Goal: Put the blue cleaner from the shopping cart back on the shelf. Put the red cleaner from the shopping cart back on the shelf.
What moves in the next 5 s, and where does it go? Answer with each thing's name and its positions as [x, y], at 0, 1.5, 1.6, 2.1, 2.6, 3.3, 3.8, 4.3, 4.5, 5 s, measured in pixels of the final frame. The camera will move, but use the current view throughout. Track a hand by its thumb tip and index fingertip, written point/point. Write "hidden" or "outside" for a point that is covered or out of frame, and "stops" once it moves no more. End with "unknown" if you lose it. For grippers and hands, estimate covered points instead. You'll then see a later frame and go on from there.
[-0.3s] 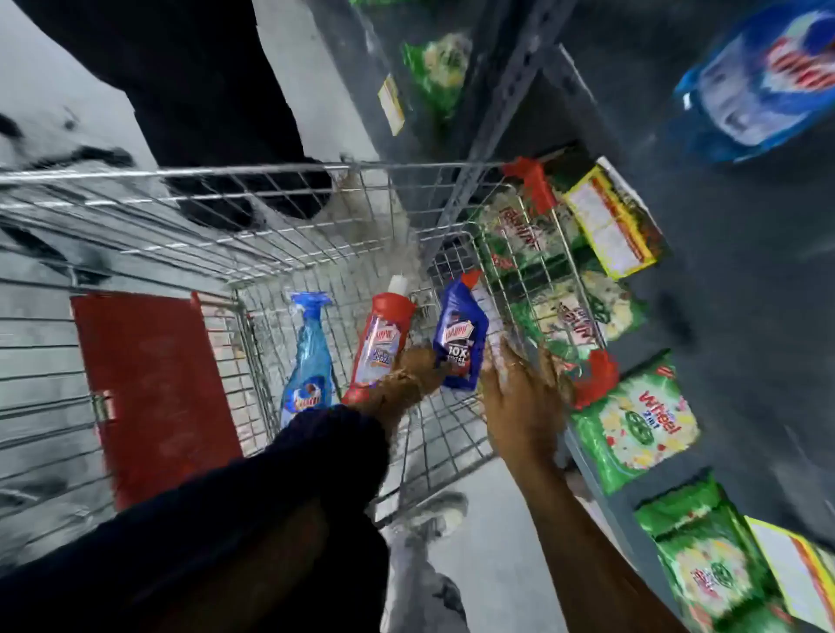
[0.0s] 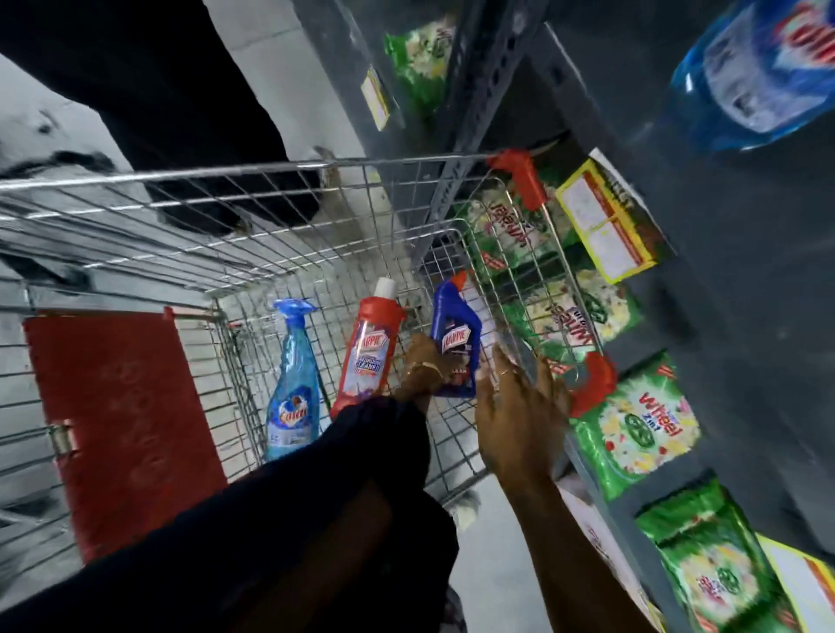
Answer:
dark blue Harpic toilet cleaner bottle: [455, 337] outside outside outside outside stops
red Harpic bathroom cleaner bottle: [369, 351] [369, 351] [369, 351] [369, 351] [369, 351] [374, 355] [365, 361] [516, 445] outside hidden
left hand: [465, 365]/[446, 352] outside outside outside outside [363, 375]/[346, 370] [366, 377]/[339, 360] [454, 467]/[449, 374] [635, 607]/[652, 600] outside
right hand: [484, 374]/[498, 347] outside outside outside outside [455, 369]/[470, 376] [455, 369]/[466, 379] [524, 471]/[508, 429] outside/[672, 566] outside

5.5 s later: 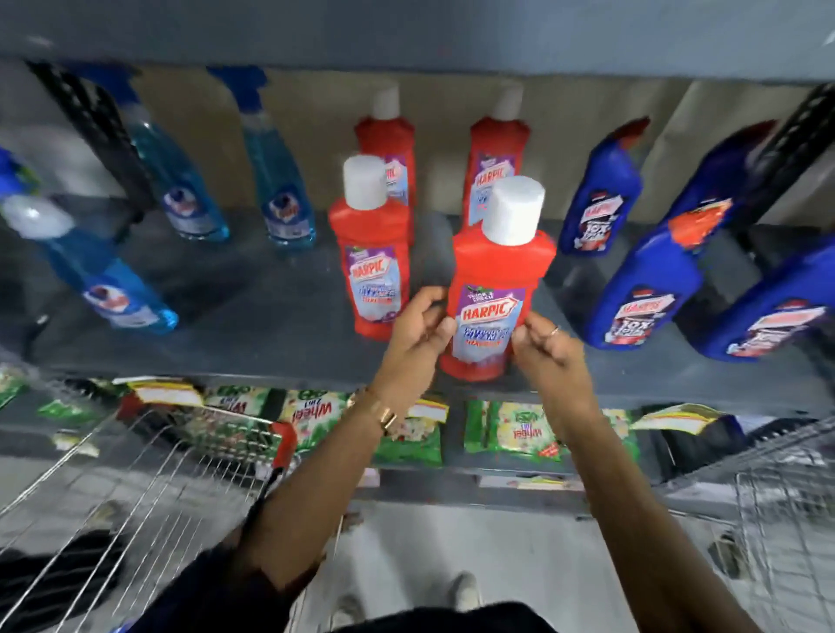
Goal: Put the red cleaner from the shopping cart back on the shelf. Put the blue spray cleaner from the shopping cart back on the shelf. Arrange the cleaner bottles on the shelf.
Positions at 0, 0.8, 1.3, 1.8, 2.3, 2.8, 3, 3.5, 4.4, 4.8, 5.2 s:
red Harpic bathroom cleaner bottle: [494, 287] [312, 379] [312, 379] [312, 379] [312, 379] [312, 379] [312, 379] [312, 379] [312, 379] [488, 256] [504, 263]
blue Colin spray bottle: outside outside outside outside [120, 618] [168, 506] [219, 482] [212, 258] [242, 236] [243, 255] [244, 251]
left hand: [456, 323]/[461, 306] [378, 379]/[378, 364] outside outside [122, 618]/outside [145, 532]/[173, 528] [195, 498]/[218, 499] [201, 300]/[204, 280] [305, 307]/[211, 270] [299, 326]/[208, 282] [301, 323]/[205, 281]
right hand: [510, 330]/[496, 312] [453, 379]/[440, 374] [183, 578]/[197, 581] [191, 576]/[205, 573] [173, 571]/[184, 563] [214, 522]/[218, 522] [261, 500]/[259, 500] [257, 310]/[239, 299] [409, 327]/[440, 327] [456, 315]/[509, 310] [457, 319]/[511, 315]

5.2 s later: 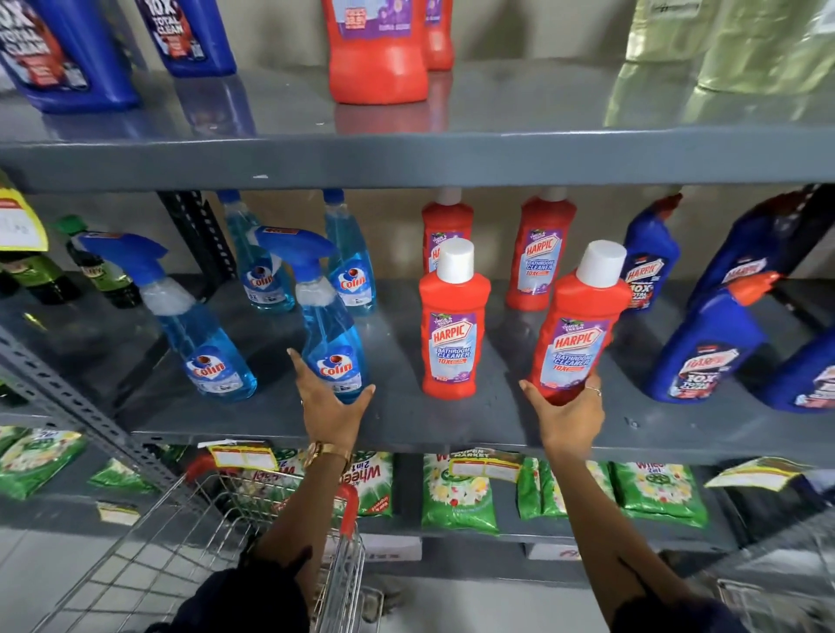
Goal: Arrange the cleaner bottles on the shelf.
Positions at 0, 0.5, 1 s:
left hand: [375, 387]/[292, 350] [479, 441]/[444, 399] [550, 439]/[520, 405]
right hand: [526, 379]/[576, 373] [622, 385]/[734, 385] [648, 374]/[736, 358]

